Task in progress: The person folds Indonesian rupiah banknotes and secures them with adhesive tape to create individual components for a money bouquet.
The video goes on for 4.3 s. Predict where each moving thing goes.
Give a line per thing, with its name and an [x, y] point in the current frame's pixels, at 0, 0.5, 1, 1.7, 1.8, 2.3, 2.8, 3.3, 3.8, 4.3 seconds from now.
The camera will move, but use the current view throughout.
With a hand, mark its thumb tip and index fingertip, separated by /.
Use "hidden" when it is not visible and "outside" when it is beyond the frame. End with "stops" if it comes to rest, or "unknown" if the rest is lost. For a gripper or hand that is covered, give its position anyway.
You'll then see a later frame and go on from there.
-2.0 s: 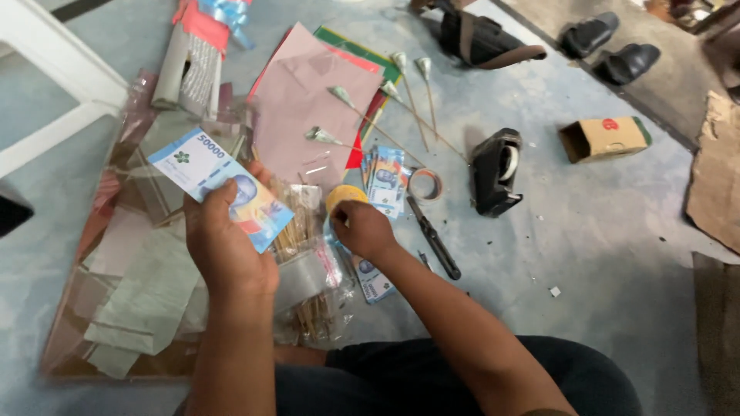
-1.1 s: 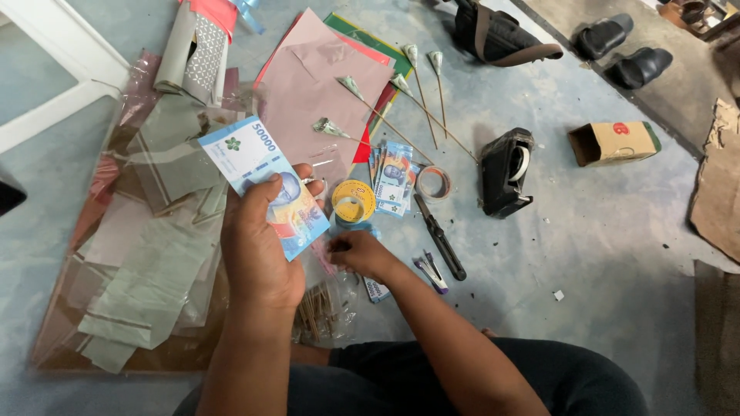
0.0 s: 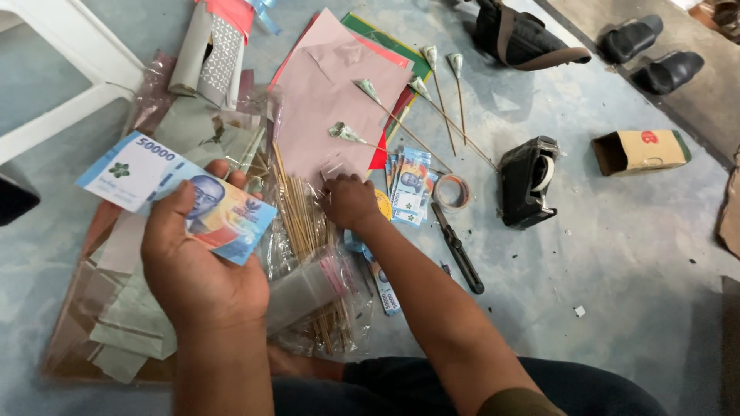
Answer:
blue 50000 rupiah banknote: [179, 196] [384, 249] [434, 291] [508, 303] [523, 307] [514, 294] [518, 291] [504, 289] [490, 328] [458, 337]
clear plastic sleeve: [338, 173] [423, 215] [450, 321] [455, 344] [456, 340] [457, 338] [461, 368] [459, 370] [458, 387] [468, 388]
left hand: [193, 192]/[186, 162] [394, 241]/[390, 245] [429, 303]/[425, 305] [426, 298]/[437, 279] [420, 294]/[429, 265] [433, 297]/[432, 280] [442, 317]/[437, 302] [447, 333]/[435, 288] [442, 350]/[444, 305] [450, 351]/[452, 311]
right hand: [326, 203]/[326, 191] [427, 236]/[422, 195] [432, 312]/[457, 268] [529, 263]/[520, 247] [525, 278]/[519, 251] [521, 284]/[506, 252] [532, 304]/[532, 272] [533, 286]/[538, 262] [514, 315]/[516, 286] [479, 326]/[479, 287]

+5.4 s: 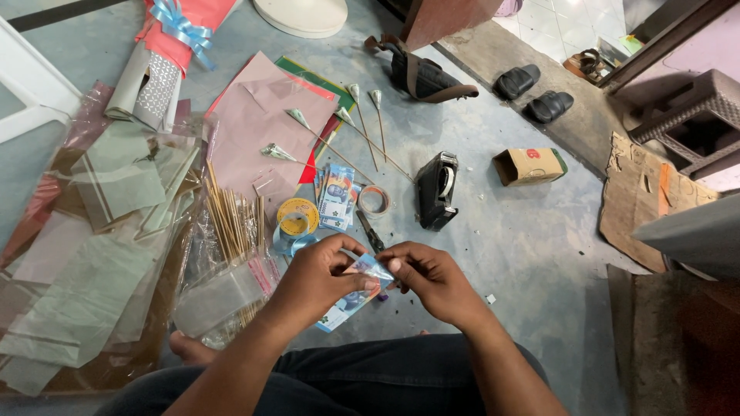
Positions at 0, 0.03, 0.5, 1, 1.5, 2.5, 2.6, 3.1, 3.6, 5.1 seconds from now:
blue 50000 rupiah banknote: [353, 292] [353, 291] [346, 296] [345, 299] [353, 294] [361, 289] [361, 289] [370, 279] [383, 269] [374, 236]
clear plastic sleeve: [361, 281] [361, 280] [355, 285] [354, 288] [360, 282] [365, 283] [365, 282] [374, 272] [387, 260] [376, 225]
left hand: [373, 283]/[368, 257] [372, 282]/[367, 256] [370, 277]/[366, 251] [371, 274]/[365, 248] [377, 276]/[371, 242] [372, 275]/[373, 240] [372, 275]/[373, 239] [366, 265]/[373, 264] [359, 266]/[373, 266] [363, 255]/[365, 259]
right hand: [392, 262]/[380, 258] [393, 263]/[382, 255] [380, 277]/[378, 263] [379, 289]/[381, 268] [382, 287]/[381, 258] [384, 292]/[380, 248] [383, 291]/[379, 247] [392, 275]/[392, 233] [405, 260]/[407, 222] [380, 266]/[386, 268]

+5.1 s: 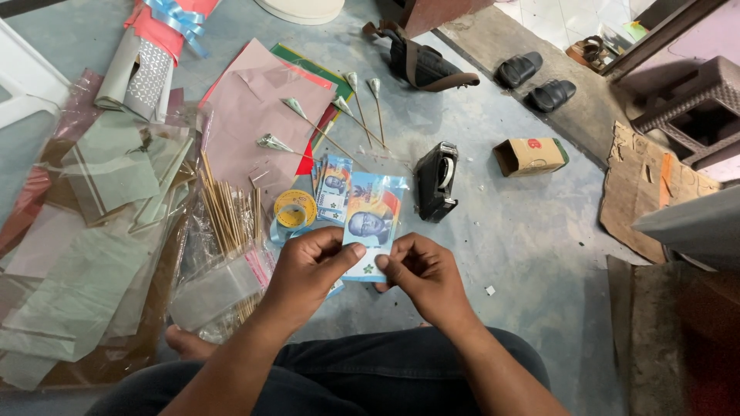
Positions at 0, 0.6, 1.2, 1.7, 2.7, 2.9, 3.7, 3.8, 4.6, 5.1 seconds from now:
blue 50000 rupiah banknote: [371, 228] [371, 263] [362, 269] [353, 263] [344, 266] [347, 265] [350, 270] [352, 271] [350, 269] [353, 254]
clear plastic sleeve: [373, 216] [375, 250] [363, 254] [349, 249] [340, 252] [343, 253] [347, 256] [348, 257] [347, 261] [349, 241]
left hand: [360, 247]/[362, 251] [371, 264]/[370, 267] [374, 254]/[357, 289] [376, 260]/[367, 262] [367, 244]/[358, 240] [370, 246]/[361, 242] [371, 247]/[362, 241] [371, 247]/[363, 243] [373, 244]/[363, 238] [369, 244]/[361, 245]
right hand: [377, 258]/[384, 260] [391, 254]/[397, 253] [381, 257]/[385, 246] [378, 266]/[383, 262] [376, 263]/[379, 262] [377, 264]/[377, 270] [378, 266]/[375, 275] [381, 266]/[378, 274] [392, 267]/[379, 263] [381, 262]/[378, 259]

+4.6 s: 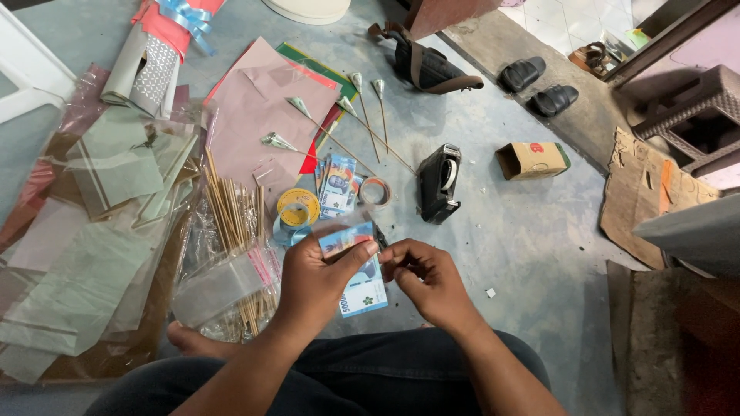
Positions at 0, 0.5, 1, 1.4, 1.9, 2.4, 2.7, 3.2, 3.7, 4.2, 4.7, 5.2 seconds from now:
blue 50000 rupiah banknote: [354, 269] [357, 255] [368, 242] [373, 241] [379, 247] [376, 263] [368, 275] [359, 273] [352, 268] [357, 272] [355, 280] [347, 276]
clear plastic sleeve: [351, 261] [354, 241] [366, 229] [370, 229] [379, 235] [376, 250] [368, 260] [357, 258] [349, 255] [354, 260] [354, 268] [344, 263]
left hand: [378, 246]/[367, 239] [374, 245]/[366, 246] [374, 244]/[367, 251] [368, 246]/[368, 259] [380, 252]/[384, 246] [384, 243]/[374, 276] [387, 245]/[384, 277] [386, 250]/[398, 258] [389, 264]/[389, 250] [388, 259]/[392, 242] [384, 257]/[393, 236] [368, 240]/[374, 235]
right hand: [395, 268]/[382, 264] [385, 263]/[382, 260] [389, 254]/[392, 254] [395, 251]/[396, 250] [396, 250]/[399, 246] [389, 256]/[390, 258] [381, 262]/[380, 261] [382, 265]/[386, 262] [379, 271]/[384, 269] [377, 270]/[381, 274] [372, 270]/[374, 273] [373, 271]/[373, 268]

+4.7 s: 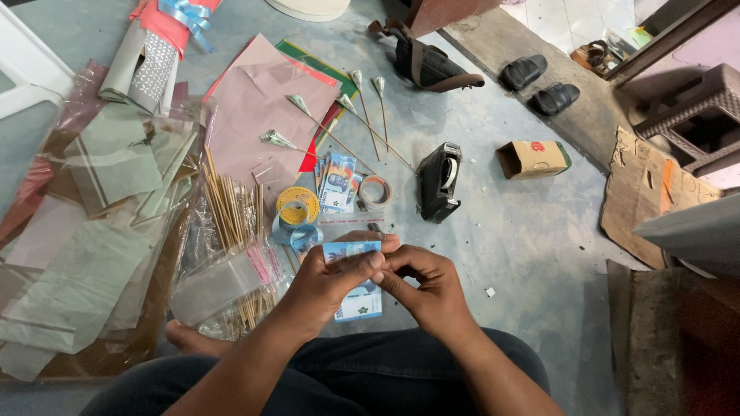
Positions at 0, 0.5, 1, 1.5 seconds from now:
blue 50000 rupiah banknote: [355, 280] [347, 275] [340, 263] [364, 248]
clear plastic sleeve: [354, 267] [343, 263] [334, 251] [358, 237]
left hand: [384, 257]/[393, 235] [368, 240]/[374, 234] [350, 232]/[353, 213] [373, 254]/[368, 243]
right hand: [372, 269]/[374, 272] [373, 270]/[373, 267] [375, 272]/[378, 271] [397, 260]/[401, 263]

